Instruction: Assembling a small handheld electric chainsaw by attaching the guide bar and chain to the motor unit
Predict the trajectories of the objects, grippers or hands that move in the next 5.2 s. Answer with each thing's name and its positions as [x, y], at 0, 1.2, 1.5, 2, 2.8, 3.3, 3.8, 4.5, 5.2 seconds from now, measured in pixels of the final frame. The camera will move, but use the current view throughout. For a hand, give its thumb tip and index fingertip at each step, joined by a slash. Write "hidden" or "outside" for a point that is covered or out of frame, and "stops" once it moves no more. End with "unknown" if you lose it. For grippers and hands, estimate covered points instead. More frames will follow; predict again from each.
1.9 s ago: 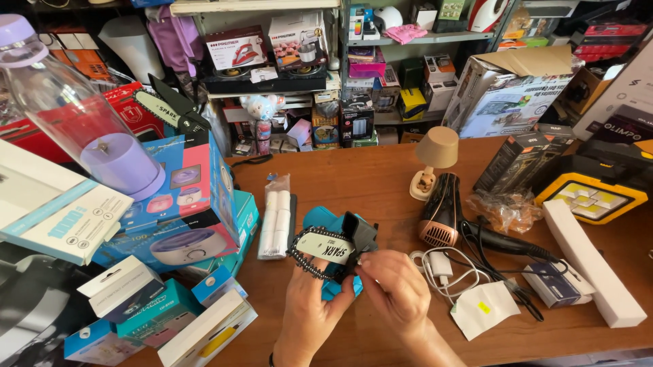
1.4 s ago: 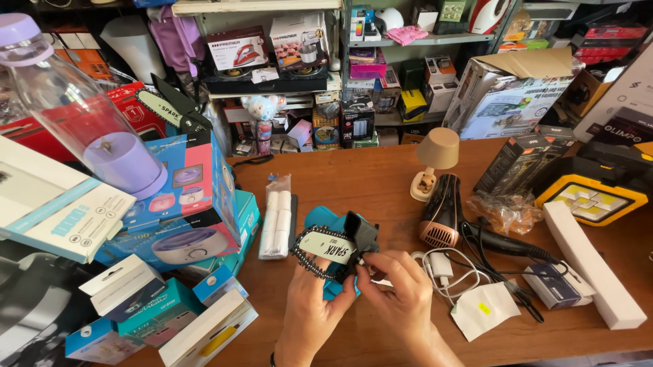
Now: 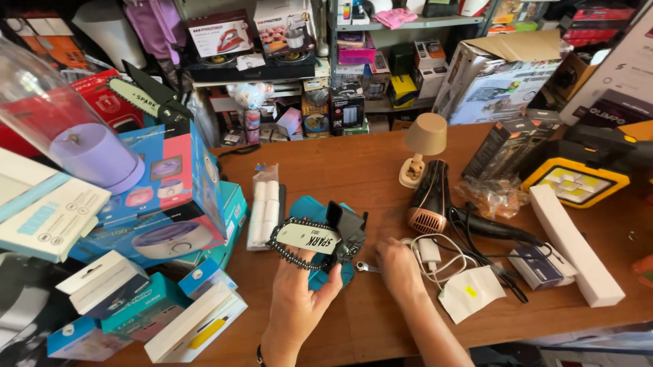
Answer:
white SPARK guide bar: [307, 238] [311, 229] [305, 227] [301, 240] [296, 254] [290, 251] [314, 277] [383, 270] [423, 282]
saw chain loop: [295, 258] [294, 247] [289, 246] [287, 260] [277, 273] [276, 268] [299, 293] [358, 279] [415, 238]
black plastic side cover: [348, 247] [350, 247] [352, 248] [393, 231] [387, 230] stops
left hand: [339, 266]/[321, 238] [335, 247]/[323, 243] [338, 243]/[330, 239] [340, 244]/[330, 236] [334, 247]/[332, 243] [324, 249]/[322, 264] [354, 281]/[352, 277] [421, 289]/[411, 286] [430, 240]/[417, 239]
right hand: [383, 254]/[380, 258] [324, 261]/[368, 221] [333, 267]/[369, 224] [378, 251]/[404, 210] [371, 253]/[367, 230] [367, 250]/[361, 243] [390, 282]/[388, 277] [451, 296]/[428, 290] [434, 303]/[425, 305]

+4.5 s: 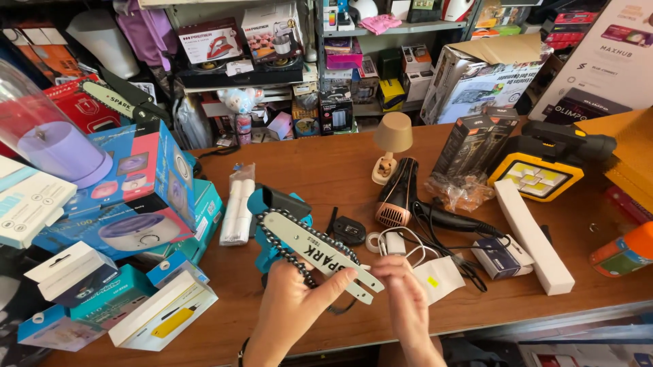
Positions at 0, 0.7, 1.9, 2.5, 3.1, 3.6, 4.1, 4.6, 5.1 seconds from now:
white SPARK guide bar: [319, 255] [373, 270] [387, 266] [390, 267] [393, 264] [381, 265] [370, 267] [359, 266] [300, 267]
saw chain loop: [296, 263] [348, 225] hidden hidden [321, 217] [323, 227] [322, 247] stops
slim silver wrench: [355, 266] [355, 266] [355, 266] [355, 266] [355, 266] [355, 266] [363, 272] [354, 297] [313, 285]
left hand: [353, 272]/[346, 270] [358, 225]/[347, 225] [346, 202]/[356, 182] [326, 210]/[330, 211] [339, 241]/[343, 247] [344, 250]/[343, 259] [344, 285]/[354, 268] [352, 294]/[347, 292] [306, 286]/[289, 272]
right hand: [394, 282]/[374, 277] [388, 292]/[380, 294] [404, 293]/[401, 291] [404, 293]/[399, 291] [411, 297]/[407, 292] [402, 296]/[401, 291] [398, 292]/[394, 289] [383, 296]/[388, 277] [360, 284]/[368, 256]

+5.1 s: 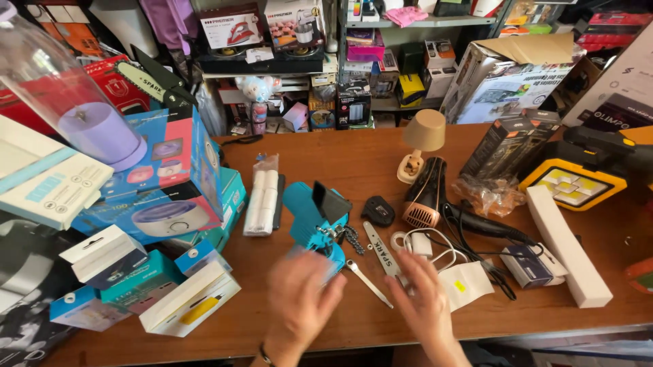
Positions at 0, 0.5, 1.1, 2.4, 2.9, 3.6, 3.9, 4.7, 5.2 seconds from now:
black plastic side cover: [377, 211] [377, 211] [377, 211] [365, 212] [334, 238] [315, 237] [314, 234] [310, 233] [318, 233]
left hand: [342, 278]/[326, 262] [305, 254]/[290, 226] [303, 256]/[301, 238] [307, 257]/[303, 243] [312, 267]/[280, 237] [323, 264]/[269, 220] [323, 256]/[280, 214] [320, 253]/[286, 217] [320, 249]/[288, 221]
right hand: [389, 278]/[399, 251] [347, 228]/[346, 199] [367, 249]/[362, 242] [361, 223]/[365, 187] [335, 254]/[355, 234] [323, 251]/[338, 236] [325, 251]/[351, 230] [320, 252]/[339, 226] [332, 248]/[354, 220]

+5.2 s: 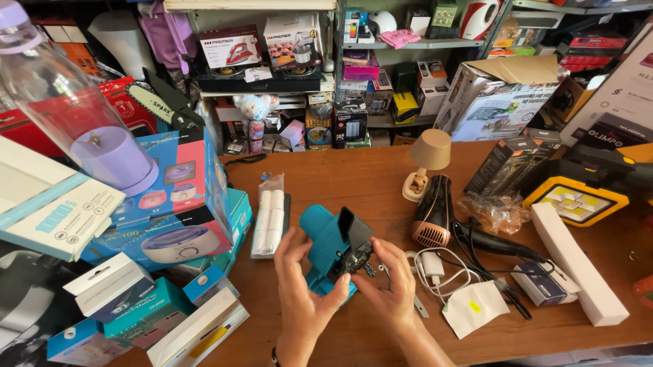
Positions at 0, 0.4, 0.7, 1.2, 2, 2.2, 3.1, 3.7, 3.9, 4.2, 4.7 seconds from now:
small metal nut: [382, 268] hidden hidden hidden [383, 255] [372, 257] [361, 254] stops
left hand: [347, 274]/[311, 246] [360, 267]/[312, 242] [362, 271]/[316, 234] [366, 263]/[319, 235] stops
right hand: [353, 271]/[377, 243] [356, 272]/[373, 240] [381, 258]/[356, 223] [396, 235]/[387, 216] [385, 259]/[383, 253] [378, 266]/[376, 256] [360, 258]/[366, 252] [366, 260]/[368, 254] [368, 268]/[369, 250] [366, 275]/[368, 259] [366, 262]/[366, 255]

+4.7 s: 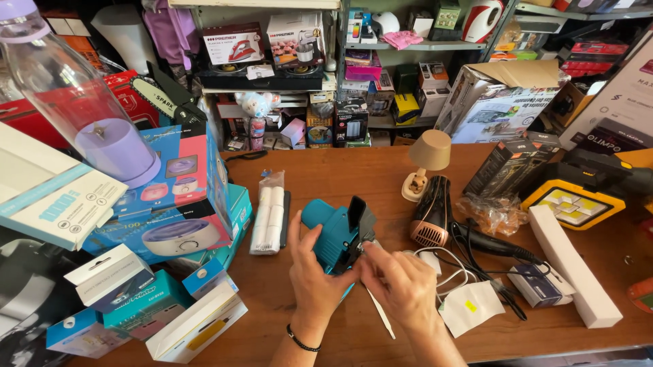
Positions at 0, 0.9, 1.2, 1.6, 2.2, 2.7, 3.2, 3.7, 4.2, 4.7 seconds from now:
teal chainsaw motor unit: [334, 236] [335, 233] [337, 234] [340, 237] [340, 245] [336, 253] [357, 244] [349, 255] [379, 268] [406, 309]
black plastic side cover: [352, 248] [356, 247] [358, 246] [361, 250] [362, 243] [358, 252] [345, 232] [314, 252] [338, 274] hidden
left hand: [365, 257]/[318, 228] [366, 254]/[319, 232] [368, 255]/[320, 234] [376, 263]/[323, 235] [359, 287]/[346, 276] [357, 276]/[351, 271] [410, 279]/[419, 282] [400, 275]/[418, 268] [425, 336]/[421, 340] [409, 323]/[409, 312]
right hand: [367, 257]/[367, 250] [367, 250]/[370, 240] [379, 247]/[374, 244] [371, 249]/[378, 252] [376, 320]/[379, 298] [386, 316]/[385, 295] [427, 361]/[405, 307] [418, 323]/[421, 285] [455, 338]/[484, 275] outside/[456, 300]

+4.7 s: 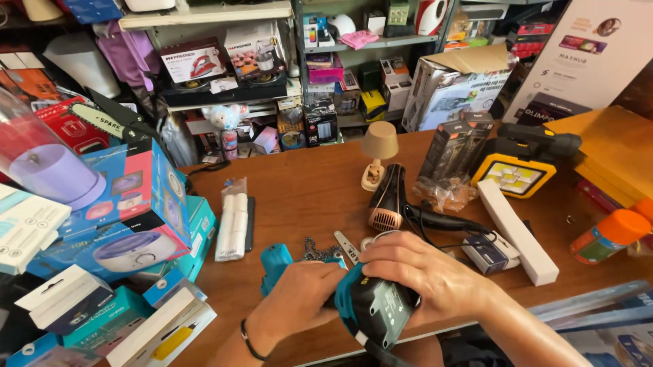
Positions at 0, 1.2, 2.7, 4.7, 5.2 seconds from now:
teal chainsaw motor unit: [332, 285] [323, 259] [321, 275] [327, 307] [324, 305]
left hand: [343, 299]/[341, 289] [371, 286]/[369, 249] [368, 294]/[370, 265] [345, 363]/[325, 366] [345, 353]/[326, 350]
right hand: [387, 330]/[365, 269] [401, 294]/[426, 250] [408, 324]/[425, 271] [363, 285]/[352, 279] [350, 261]/[342, 258]

